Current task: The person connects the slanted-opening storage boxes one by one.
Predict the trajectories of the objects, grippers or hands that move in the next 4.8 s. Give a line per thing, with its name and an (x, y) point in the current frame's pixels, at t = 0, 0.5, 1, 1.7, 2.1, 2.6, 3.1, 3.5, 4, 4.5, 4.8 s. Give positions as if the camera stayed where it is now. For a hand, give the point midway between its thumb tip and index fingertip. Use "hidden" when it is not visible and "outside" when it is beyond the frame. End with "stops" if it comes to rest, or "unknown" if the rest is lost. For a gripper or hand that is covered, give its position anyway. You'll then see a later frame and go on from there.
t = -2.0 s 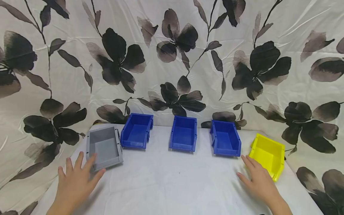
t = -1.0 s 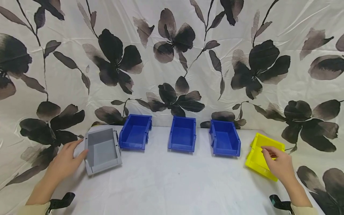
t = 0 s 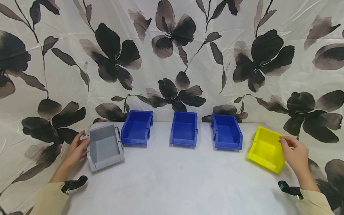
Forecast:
gray plastic storage bin: (105, 147) (105, 147) (104, 147) (101, 149) (102, 154) (108, 163) (116, 168) (122, 170) (125, 171) (126, 172) (123, 171)
left hand: (83, 134) (87, 134) (87, 134) (83, 136) (84, 138) (93, 144) (102, 149) (107, 151) stops
right hand: (275, 138) (283, 143) (280, 144) (278, 143) stops

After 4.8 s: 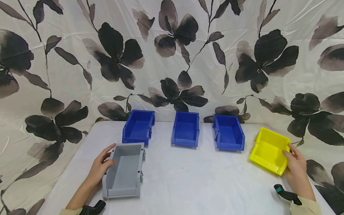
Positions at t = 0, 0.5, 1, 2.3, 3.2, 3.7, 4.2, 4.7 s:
yellow plastic storage bin: (271, 150) (270, 151) (274, 150) (238, 140) (195, 142) (177, 151) (165, 155) (161, 158)
right hand: (279, 145) (280, 145) (286, 143) (247, 127) (204, 128) (186, 136) (174, 140) (169, 142)

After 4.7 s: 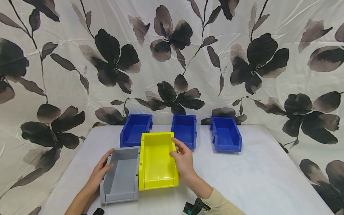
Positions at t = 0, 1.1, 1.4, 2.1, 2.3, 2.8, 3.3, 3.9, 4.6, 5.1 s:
yellow plastic storage bin: (159, 161) (159, 165) (159, 165) (157, 165) stops
right hand: (167, 145) (167, 149) (167, 149) (166, 150) (166, 150) (165, 146) (164, 147) (164, 147) (134, 158) (132, 164)

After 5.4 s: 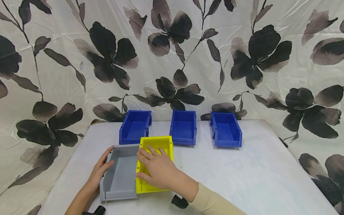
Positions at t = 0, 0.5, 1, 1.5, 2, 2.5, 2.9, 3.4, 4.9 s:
right hand: (131, 163) (132, 165) (132, 167) (132, 168) (133, 169) (133, 169) (133, 168) (145, 154) (225, 110)

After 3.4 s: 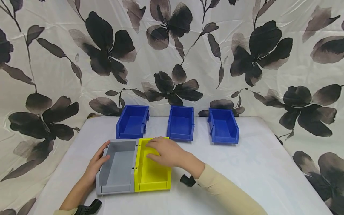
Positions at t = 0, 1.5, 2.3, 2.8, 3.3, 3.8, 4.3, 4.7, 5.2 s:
blue plastic storage bin: (223, 126) (223, 126) (223, 126) (223, 126) (222, 127) (221, 126) (215, 129) (207, 137) (196, 150)
right hand: (142, 150) (223, 107) (229, 114) (227, 118) (225, 120) (224, 118) (218, 119) (210, 125) (200, 137)

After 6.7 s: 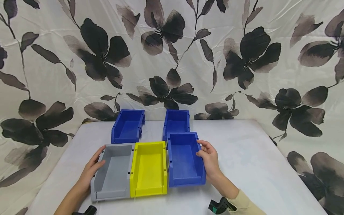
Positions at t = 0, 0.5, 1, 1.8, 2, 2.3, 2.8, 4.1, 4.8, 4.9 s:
right hand: (191, 147) (191, 148) (190, 148) (186, 143) (178, 146) (168, 153) (162, 153) (155, 148) unknown

